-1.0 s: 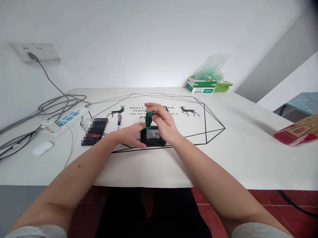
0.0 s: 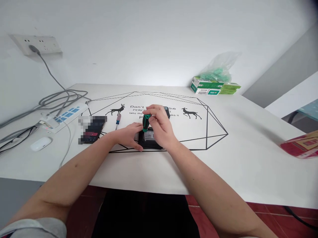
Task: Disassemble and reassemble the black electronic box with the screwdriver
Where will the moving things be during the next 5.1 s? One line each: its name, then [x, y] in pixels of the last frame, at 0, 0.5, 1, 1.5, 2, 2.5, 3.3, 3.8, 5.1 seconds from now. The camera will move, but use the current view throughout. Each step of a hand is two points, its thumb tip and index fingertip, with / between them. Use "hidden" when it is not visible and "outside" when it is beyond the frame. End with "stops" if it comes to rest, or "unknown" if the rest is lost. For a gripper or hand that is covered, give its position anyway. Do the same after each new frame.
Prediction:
green and black screwdriver: [146, 123] [146, 121] [148, 123] [149, 121] [149, 120] [149, 120] [157, 114] [171, 109] [163, 114]
left hand: [143, 152]/[148, 132] [145, 153]/[150, 130] [148, 154]/[152, 132] [149, 151]/[150, 131] [150, 146]/[152, 128] [149, 146]/[151, 129] [146, 134]/[143, 134] [134, 121]/[135, 123] [151, 144]/[152, 124]
right hand: [151, 117]/[142, 114] [143, 123]/[146, 116] [152, 127]/[147, 116] [148, 123]/[148, 117] [148, 120]/[147, 111] [150, 119]/[147, 110] [153, 112]/[162, 102] [169, 105]/[176, 100] [165, 110]/[160, 104]

